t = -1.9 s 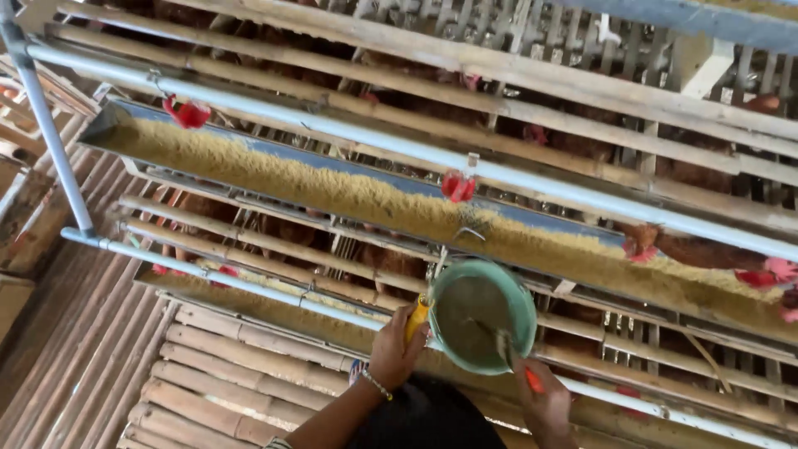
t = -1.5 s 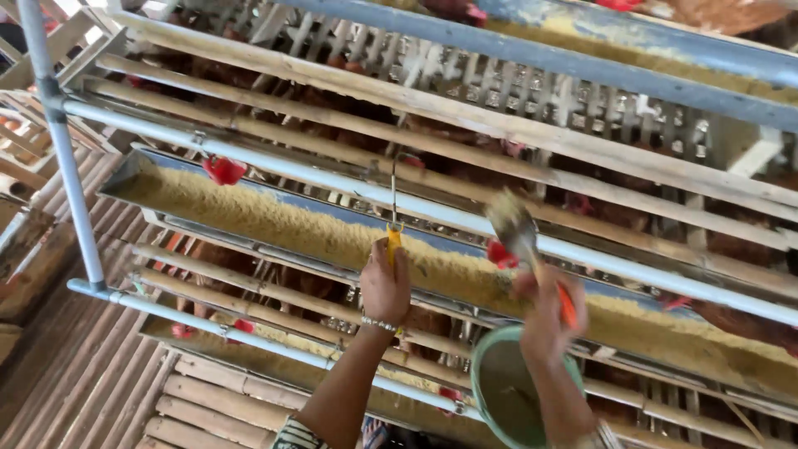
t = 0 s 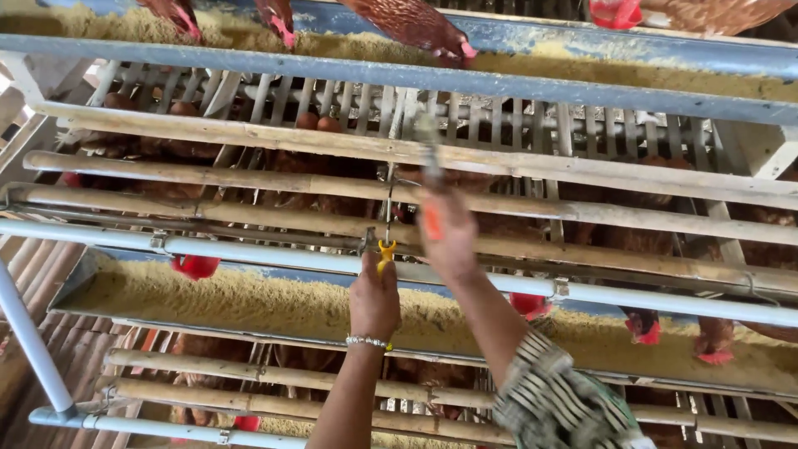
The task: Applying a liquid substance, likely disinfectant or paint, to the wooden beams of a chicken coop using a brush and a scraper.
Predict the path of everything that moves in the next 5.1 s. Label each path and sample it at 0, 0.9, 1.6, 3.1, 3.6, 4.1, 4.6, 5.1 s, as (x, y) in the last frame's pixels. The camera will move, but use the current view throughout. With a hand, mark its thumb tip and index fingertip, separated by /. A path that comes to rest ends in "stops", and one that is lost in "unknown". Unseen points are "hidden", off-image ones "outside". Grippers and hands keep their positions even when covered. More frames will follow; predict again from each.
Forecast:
paintbrush with orange-tipped handle: (431, 177) (389, 197) (507, 204) (529, 181) (629, 200) (594, 214) (574, 197) (599, 200)
yellow-handled metal roller frame (scraper): (387, 249) (383, 251) (382, 251) (384, 255) (491, 223) (487, 206) (495, 206) (490, 211)
left hand: (388, 264)/(390, 262) (384, 271)/(384, 269) (379, 271)/(382, 270) (387, 273)/(379, 274) (500, 243)/(482, 243) (500, 220)/(479, 226) (502, 217)/(485, 230) (498, 219)/(476, 228)
right hand: (504, 186)/(495, 187) (391, 225)/(386, 222) (509, 228)/(501, 212) (550, 200)/(536, 189) (611, 223)/(611, 205) (582, 233)/(583, 218) (577, 223)/(580, 207) (598, 225)/(600, 210)

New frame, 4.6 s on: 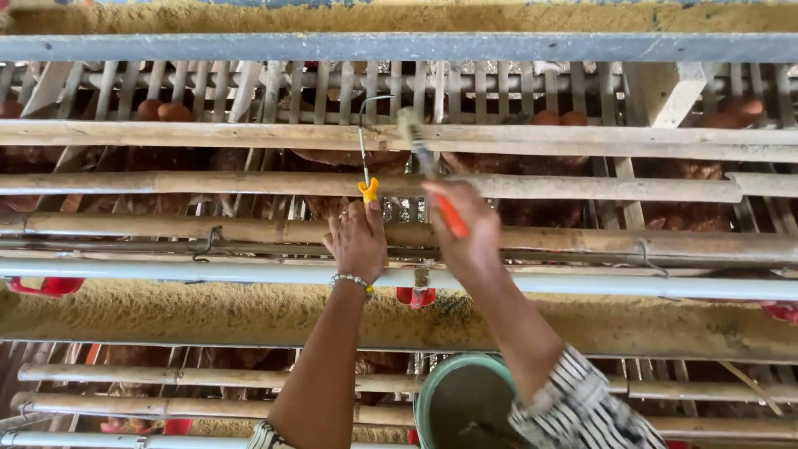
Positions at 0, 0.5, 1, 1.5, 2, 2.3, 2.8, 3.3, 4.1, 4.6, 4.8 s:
paintbrush with orange-tipped handle: (430, 173) (476, 172) (603, 170) (653, 191) (433, 195) (587, 188) (591, 192) (571, 186) (703, 174) (781, 172) (778, 178)
yellow-handled metal roller frame (scraper): (368, 188) (369, 193) (361, 186) (357, 195) (360, 189) (361, 185) (416, 193) (472, 219) (603, 225) stops
left hand: (369, 201)/(368, 214) (371, 202)/(364, 212) (365, 203)/(362, 220) (362, 199)/(355, 215) (362, 201)/(356, 216) (364, 201)/(359, 215) (422, 213)/(416, 230) (490, 236)/(474, 242) (618, 250)/(585, 254) stops
right hand: (440, 202)/(435, 185) (479, 200)/(476, 184) (588, 199)/(591, 189) (636, 209)/(642, 191) (449, 216)/(432, 214) (569, 230)/(563, 203) (578, 227)/(576, 220) (581, 217)/(577, 205) (712, 199)/(720, 191) (758, 197)/(765, 198) (761, 203)/(781, 198)

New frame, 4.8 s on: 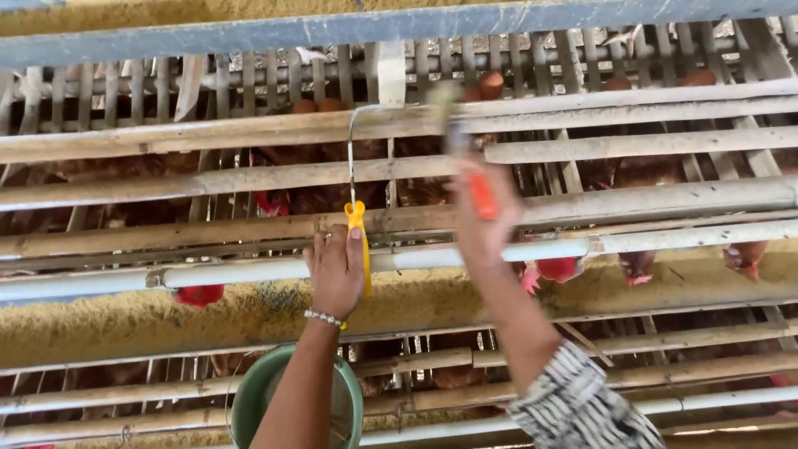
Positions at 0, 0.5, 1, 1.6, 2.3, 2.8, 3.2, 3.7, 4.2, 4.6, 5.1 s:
paintbrush with orange-tipped handle: (463, 150) (422, 159) (458, 181) (272, 185) (213, 191) (227, 215) (179, 227) (258, 209) (348, 256) (362, 221) (433, 229)
yellow-handled metal roller frame (scraper): (354, 211) (331, 212) (278, 318) (180, 346) (169, 341) (166, 354) (152, 357) (149, 344) (194, 361) (244, 378) (317, 364)
left hand: (355, 232)/(360, 243) (329, 238)/(342, 228) (275, 349)/(291, 352) (189, 369)/(205, 371) (174, 367)/(192, 372) (170, 380)/(185, 388) (156, 383)/(173, 392) (155, 371)/(169, 384) (193, 388)/(206, 396) (243, 406)/(250, 418) (321, 395)/(328, 398)
right hand: (462, 174)/(462, 168) (423, 183)/(421, 168) (453, 185)/(452, 179) (278, 194)/(274, 181) (228, 184)/(223, 182) (245, 230)/(218, 218) (188, 248)/(184, 247) (257, 227)/(241, 214) (349, 264)/(343, 254) (367, 221)/(365, 220) (440, 230)/(436, 223)

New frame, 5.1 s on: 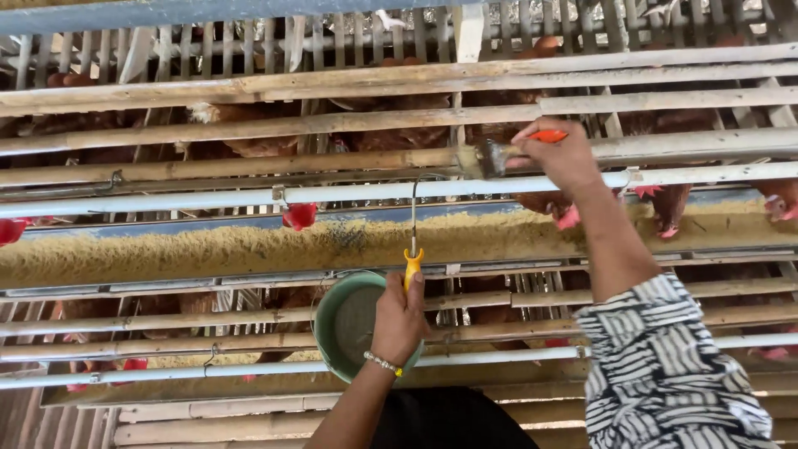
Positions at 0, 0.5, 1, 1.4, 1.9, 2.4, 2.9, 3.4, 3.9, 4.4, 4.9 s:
paintbrush with orange-tipped handle: (511, 150) (567, 152) (543, 153) (546, 241) (401, 320) (388, 367) (383, 377) (390, 381) (408, 357) (324, 122) (347, 109)
yellow-handled metal roller frame (scraper): (413, 258) (435, 257) (454, 252) (379, 323) (316, 384) (326, 377) (324, 369) (318, 370) (307, 344) (281, 281) (270, 245)
left hand: (419, 278)/(419, 288) (442, 272)/(443, 284) (460, 269)/(460, 281) (387, 346)/(387, 354) (319, 405)/(318, 409) (328, 394)/(328, 397) (325, 386)/(325, 393) (317, 387)/(320, 395) (305, 359)/(312, 361) (285, 300)/(294, 311) (280, 260)/(286, 271)
right hand: (517, 150)/(513, 144) (563, 150)/(562, 142) (551, 167)/(555, 152) (558, 240)/(564, 238) (400, 320)/(403, 318) (389, 375)/(388, 364) (388, 389)/(387, 379) (395, 397)/(395, 385) (414, 343)/(415, 341) (330, 118)/(328, 115) (342, 108)/(336, 103)

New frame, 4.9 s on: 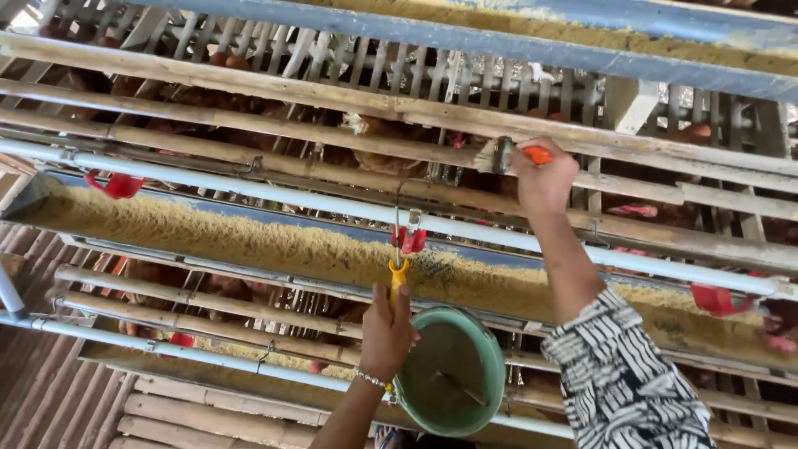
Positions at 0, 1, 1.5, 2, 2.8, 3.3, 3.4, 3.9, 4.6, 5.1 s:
paintbrush with orange-tipped handle: (514, 156) (473, 148) (485, 152) (534, 160) (595, 187) (616, 185) (548, 177) (578, 177) (583, 157) (536, 155)
yellow-handled metal roller frame (scraper): (398, 268) (415, 268) (413, 272) (416, 273) (455, 279) (452, 267) (446, 273) (436, 278) (436, 261) (426, 237)
left hand: (408, 287)/(404, 298) (421, 285)/(415, 283) (422, 292)/(418, 306) (421, 293)/(419, 308) (461, 290)/(457, 305) (457, 287)/(454, 301) (451, 290)/(450, 305) (441, 293)/(441, 308) (441, 279)/(440, 295) (431, 251)/(433, 265)
right hand: (507, 153)/(505, 148) (482, 144)/(480, 139) (494, 150)/(500, 143) (534, 158)/(531, 153) (591, 204)/(579, 192) (601, 195)/(608, 174) (552, 190)/(557, 152) (617, 177)/(603, 175) (596, 155)/(597, 157) (545, 153)/(546, 151)

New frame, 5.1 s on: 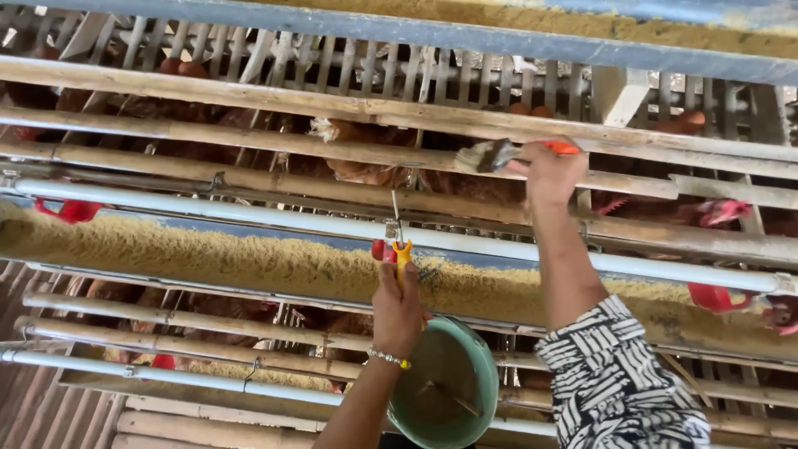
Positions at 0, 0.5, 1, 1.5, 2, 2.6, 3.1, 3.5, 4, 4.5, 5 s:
paintbrush with orange-tipped handle: (516, 153) (467, 156) (465, 143) (422, 164) (504, 180) (608, 186) (607, 193) (702, 202) (718, 249) (777, 268) (706, 247)
yellow-handled metal roller frame (scraper): (401, 251) (398, 255) (381, 256) (383, 262) (438, 256) (482, 283) (518, 295) (547, 312) (587, 336) (564, 360) (529, 376)
left hand: (407, 267)/(412, 280) (400, 267)/(404, 278) (391, 273)/(391, 284) (393, 280)/(394, 292) (440, 271)/(443, 282) (487, 300)/(484, 312) (528, 315)/(523, 326) (554, 329)/(550, 342) (596, 358)/(588, 370) (574, 386)/(566, 390) (535, 402)/(528, 406)
right hand: (525, 151)/(527, 149) (495, 143)/(503, 146) (466, 144)/(481, 133) (417, 169)/(405, 155) (511, 229)/(524, 183) (615, 204)/(593, 188) (657, 228)/(623, 200) (698, 211)/(716, 203) (722, 252)/(737, 245) (761, 271)/(771, 266) (695, 268)/(699, 258)

